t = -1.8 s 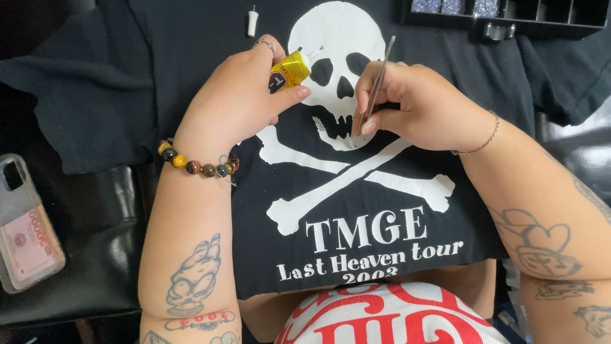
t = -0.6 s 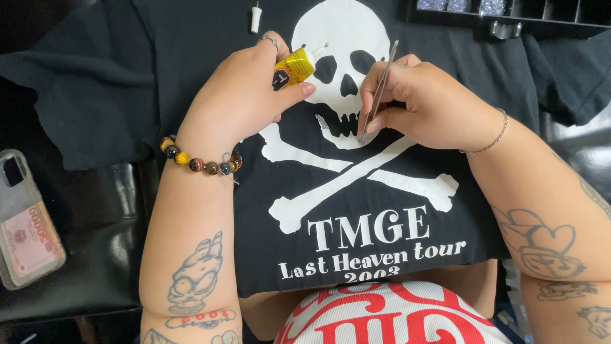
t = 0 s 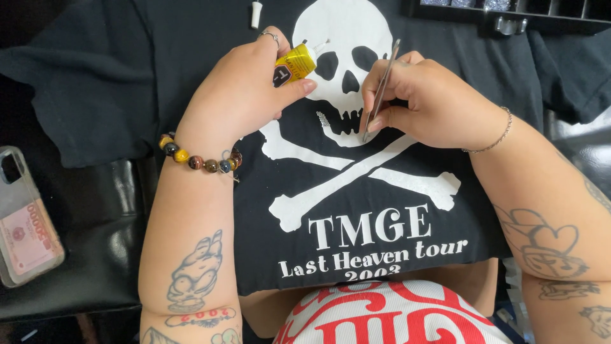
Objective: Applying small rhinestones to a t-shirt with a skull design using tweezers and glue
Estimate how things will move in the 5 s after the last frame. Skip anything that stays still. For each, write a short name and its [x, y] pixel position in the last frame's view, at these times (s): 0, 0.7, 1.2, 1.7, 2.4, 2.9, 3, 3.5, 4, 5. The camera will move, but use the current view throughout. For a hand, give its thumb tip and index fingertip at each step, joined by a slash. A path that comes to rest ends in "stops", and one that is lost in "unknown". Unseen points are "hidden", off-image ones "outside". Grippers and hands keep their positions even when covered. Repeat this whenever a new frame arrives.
metal tweezers: [382, 90] [385, 81] [390, 79] [388, 81] [390, 101] [394, 80] [390, 83] [389, 94] [392, 122] [397, 98]
right hand: [371, 118]/[375, 112] [369, 113]/[375, 107] [375, 111]/[377, 105] [373, 111]/[376, 106] [378, 116]/[373, 118] [380, 107]/[377, 99] [381, 106]/[377, 102] [376, 110]/[373, 110] [377, 120]/[370, 136] [389, 116]/[381, 115]

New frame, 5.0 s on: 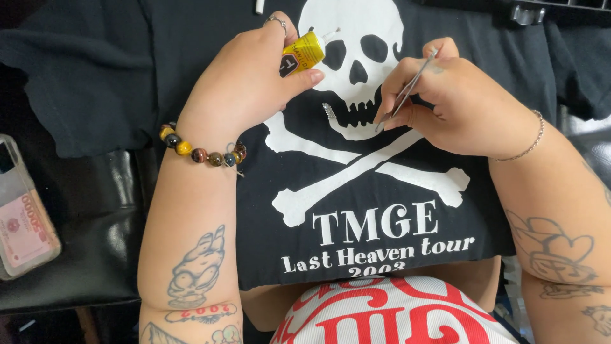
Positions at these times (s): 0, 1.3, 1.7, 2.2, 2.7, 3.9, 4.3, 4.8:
metal tweezers: [406, 91] [408, 88] [469, 36] [459, 39] [477, 35] [431, 62] [395, 99] [382, 107]
right hand: [397, 109]/[390, 108] [393, 106]/[388, 104] [453, 60]/[461, 39] [447, 62]/[455, 43] [464, 59]/[455, 52] [445, 70]/[439, 86] [390, 108]/[388, 105] [381, 112]/[376, 130]

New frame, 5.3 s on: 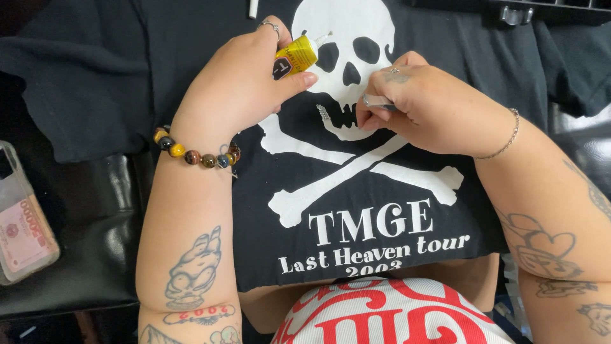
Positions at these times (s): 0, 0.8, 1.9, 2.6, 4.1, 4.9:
metal tweezers: [380, 102] [379, 97] [382, 93] [384, 89] [386, 92] [414, 51]
right hand: [375, 111]/[394, 118] [369, 119]/[395, 112] [368, 120]/[391, 109] [368, 122]/[395, 106] [377, 113]/[393, 109] [388, 74]/[399, 65]

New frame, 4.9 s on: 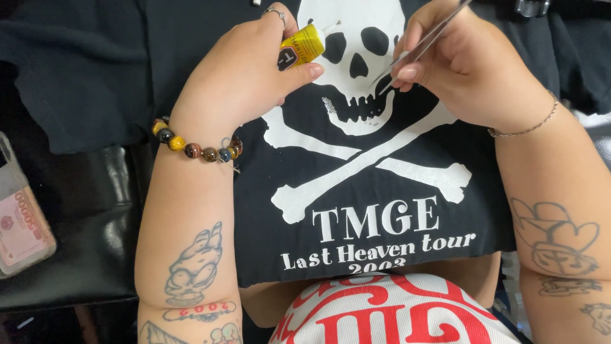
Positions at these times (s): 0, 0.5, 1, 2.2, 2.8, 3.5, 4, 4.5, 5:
metal tweezers: [424, 44] [423, 52] [412, 52] [406, 57] [466, 31] [462, 35] [464, 35] [405, 69] [424, 61]
right hand: [396, 68]/[409, 59] [399, 69]/[409, 64] [398, 70]/[401, 71] [383, 78]/[392, 76] [474, 25]/[458, 47] [462, 33]/[455, 51] [466, 33]/[467, 39] [389, 96]/[387, 96] [400, 80]/[405, 77]

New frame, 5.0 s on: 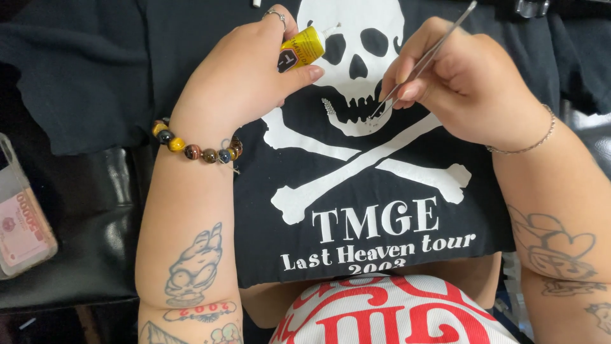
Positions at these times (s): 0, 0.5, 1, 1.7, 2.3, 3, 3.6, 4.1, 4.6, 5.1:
metal tweezers: [423, 61] [465, 36] [453, 42] [401, 79] [392, 79] [391, 78] [400, 76] [402, 90] [414, 75] [432, 45]
right hand: [399, 81]/[405, 78] [466, 37]/[464, 45] [456, 47]/[438, 61] [389, 99]/[383, 98] [385, 95]/[373, 101] [385, 93]/[375, 100] [384, 97]/[381, 97] [398, 106]/[386, 108] [392, 89]/[399, 103] [416, 68]/[431, 36]

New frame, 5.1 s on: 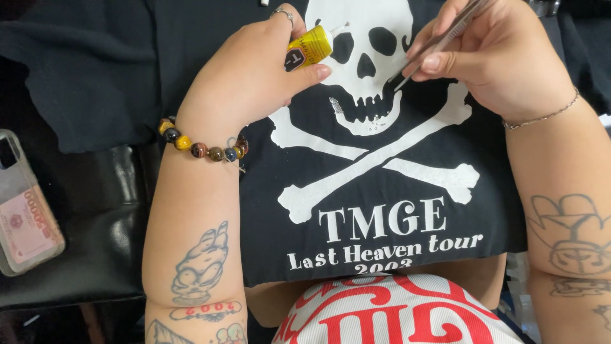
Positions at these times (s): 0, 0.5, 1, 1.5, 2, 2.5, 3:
metal tweezers: [438, 44] [426, 69] [426, 71] [427, 72] [427, 69] [445, 57] [435, 62]
right hand: [421, 67]/[437, 36] [397, 97]/[409, 83] [393, 98]/[407, 86] [392, 102]/[408, 85] [395, 101]/[411, 85] [418, 84]/[424, 74] [409, 89]/[418, 79]

